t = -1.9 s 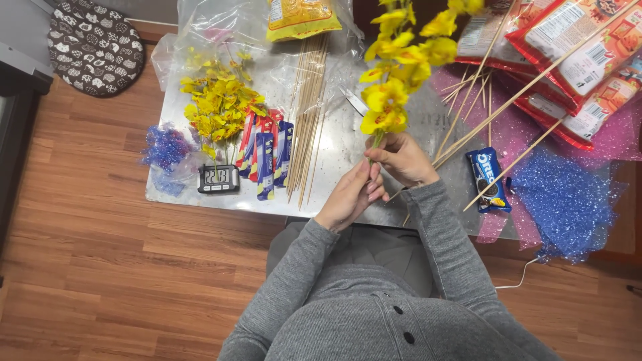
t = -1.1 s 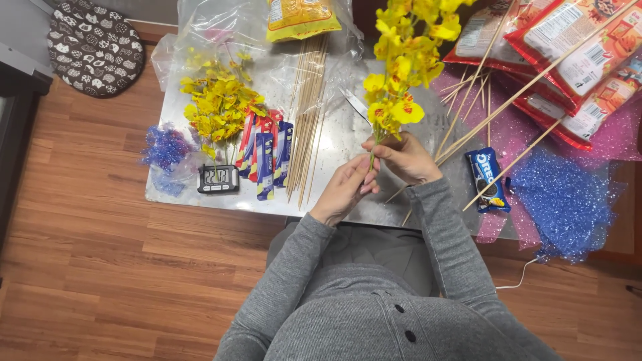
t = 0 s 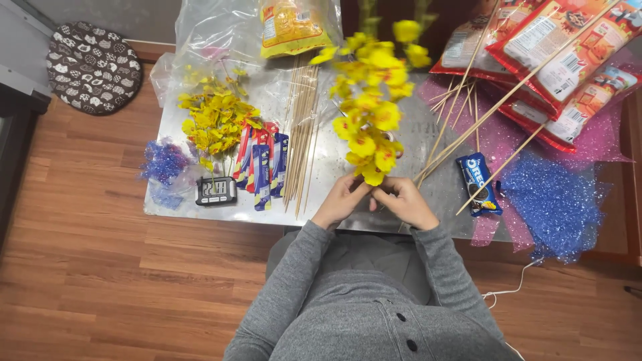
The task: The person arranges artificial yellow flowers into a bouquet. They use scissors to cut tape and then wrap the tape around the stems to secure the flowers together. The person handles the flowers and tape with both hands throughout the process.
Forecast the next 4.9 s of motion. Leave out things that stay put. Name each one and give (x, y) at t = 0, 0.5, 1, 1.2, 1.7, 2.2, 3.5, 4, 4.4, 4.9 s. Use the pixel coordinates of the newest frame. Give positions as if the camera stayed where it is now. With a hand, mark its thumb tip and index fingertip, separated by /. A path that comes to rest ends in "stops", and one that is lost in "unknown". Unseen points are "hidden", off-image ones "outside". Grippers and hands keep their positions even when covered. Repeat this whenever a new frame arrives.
yellow artificial flower bunch: (373, 103) (370, 117) (341, 111) (344, 124) (389, 126) stops
yellow artificial flower bunch: (222, 117) (222, 117) (222, 117) (222, 117) (222, 117) (214, 114) (214, 112) (213, 111) (218, 105) (263, 109)
left hand: (374, 183)/(382, 179) (366, 175)/(367, 175) (328, 179)/(319, 168) (310, 178)/(310, 187) (223, 174)/(208, 167) (235, 169)/(218, 159) (240, 162)/(230, 157) (242, 157)/(234, 154) (256, 152)/(256, 150) (299, 159)/(302, 156)
right hand: (369, 192)/(372, 201) (359, 197)/(355, 198) (329, 185)/(326, 184) (328, 183)/(343, 192) (280, 143)/(285, 133) (248, 156)/(256, 145) (243, 154)/(252, 151) (246, 152)/(246, 157) (250, 142)/(251, 149) (309, 137)/(304, 147)

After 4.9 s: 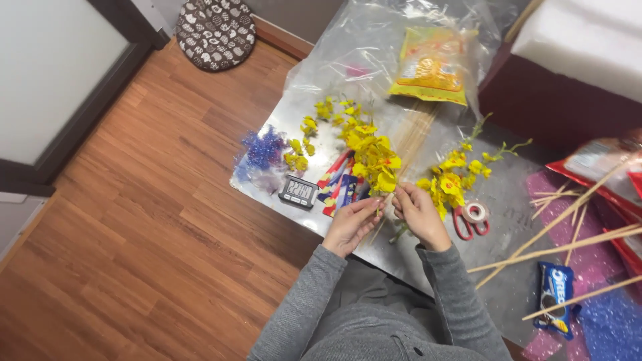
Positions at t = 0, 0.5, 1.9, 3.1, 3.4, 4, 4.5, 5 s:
yellow artificial flower bunch: (370, 150) (438, 180) (524, 181) (512, 182) (513, 182) (520, 190) (539, 208) (526, 210)
left hand: (377, 202)/(378, 198) (429, 238)/(425, 234) (472, 253)/(469, 244) (460, 248)/(454, 234) (464, 248)/(461, 234) (460, 257)/(459, 246) (465, 270)/(462, 260) (462, 271)/(460, 267)
right hand: (398, 187)/(389, 195) (449, 234)/(443, 227) (478, 257)/(482, 235) (471, 248)/(473, 223) (468, 245)/(472, 223) (464, 255)/(468, 242) (477, 259)/(472, 260) (468, 261)/(462, 265)

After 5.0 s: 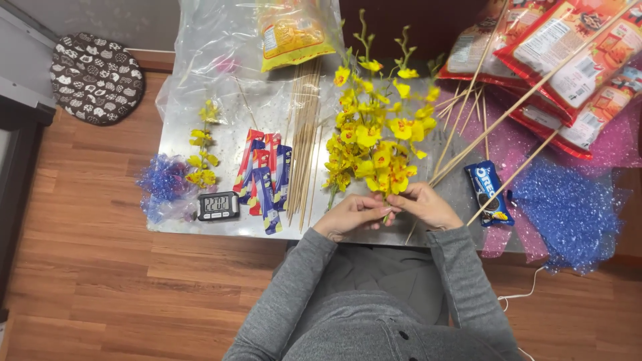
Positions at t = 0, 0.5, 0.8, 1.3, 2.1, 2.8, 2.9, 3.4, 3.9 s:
yellow artificial flower bunch: (387, 130) (396, 110) (388, 104) (381, 105) (383, 107) (415, 108) (408, 108) (385, 109) (400, 104)
left hand: (391, 209)/(393, 208) (342, 195)/(326, 179) (337, 199)/(331, 186) (349, 199)/(338, 186) (356, 184)/(348, 172) (321, 159)/(318, 159) (328, 173)/(321, 160) (367, 162)/(374, 177) (378, 166)/(383, 172)
right hand: (383, 198)/(381, 204) (373, 163)/(369, 165) (365, 163)/(363, 167) (363, 168)/(360, 166) (367, 163)/(363, 166) (391, 167)/(388, 166) (388, 166)/(386, 168) (373, 177)/(373, 179) (380, 176)/(378, 190)

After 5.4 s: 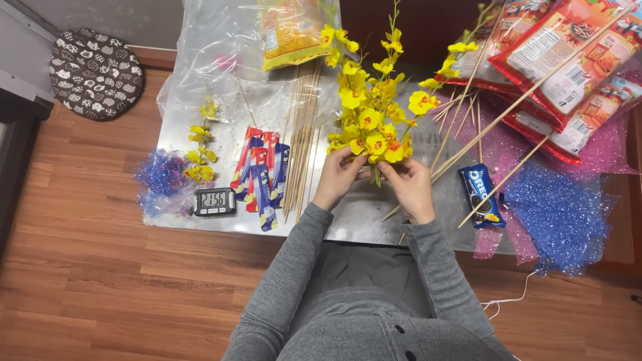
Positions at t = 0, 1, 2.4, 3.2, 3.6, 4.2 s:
yellow artificial flower bunch: (379, 102) (367, 101) (419, 84) (406, 95) (398, 90) (391, 93)
left hand: (366, 156)/(365, 147) (363, 163)/(363, 157) (374, 172)/(377, 168) (379, 180)/(381, 188) stops
right hand: (380, 164)/(385, 159) (374, 171)/(379, 164) (371, 159)/(373, 162) (374, 168)/(375, 167) (373, 176)/(371, 171) (373, 170)/(373, 173)

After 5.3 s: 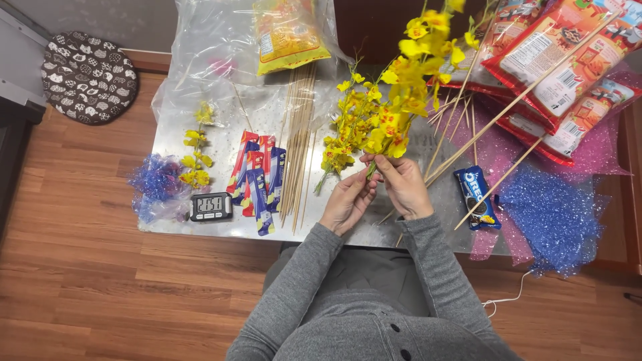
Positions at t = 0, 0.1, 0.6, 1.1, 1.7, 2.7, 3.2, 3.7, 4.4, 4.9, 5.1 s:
yellow artificial flower bunch: (411, 82) (413, 80) (402, 89) (393, 98) (367, 114) (343, 89) (332, 93) (347, 97) stops
roll of clear tape: hidden hidden hidden hidden hidden (377, 172) (371, 172) (373, 180) stops
left hand: (363, 176)/(370, 168) (363, 175)/(370, 168) (368, 173)/(376, 168) (370, 187)/(375, 191) (363, 197)/(371, 202) (364, 170)/(371, 172) (358, 167)/(368, 172) (363, 172)/(371, 179) stops
right hand: (377, 155)/(370, 157) (375, 157)/(368, 154) (372, 159)/(371, 165) (368, 178)/(366, 179) (360, 190)/(357, 190) (367, 190)/(376, 150) (372, 189)/(386, 169) (388, 176)/(387, 168) (388, 177)/(386, 174) (391, 176)/(389, 174) (391, 183)/(389, 177)

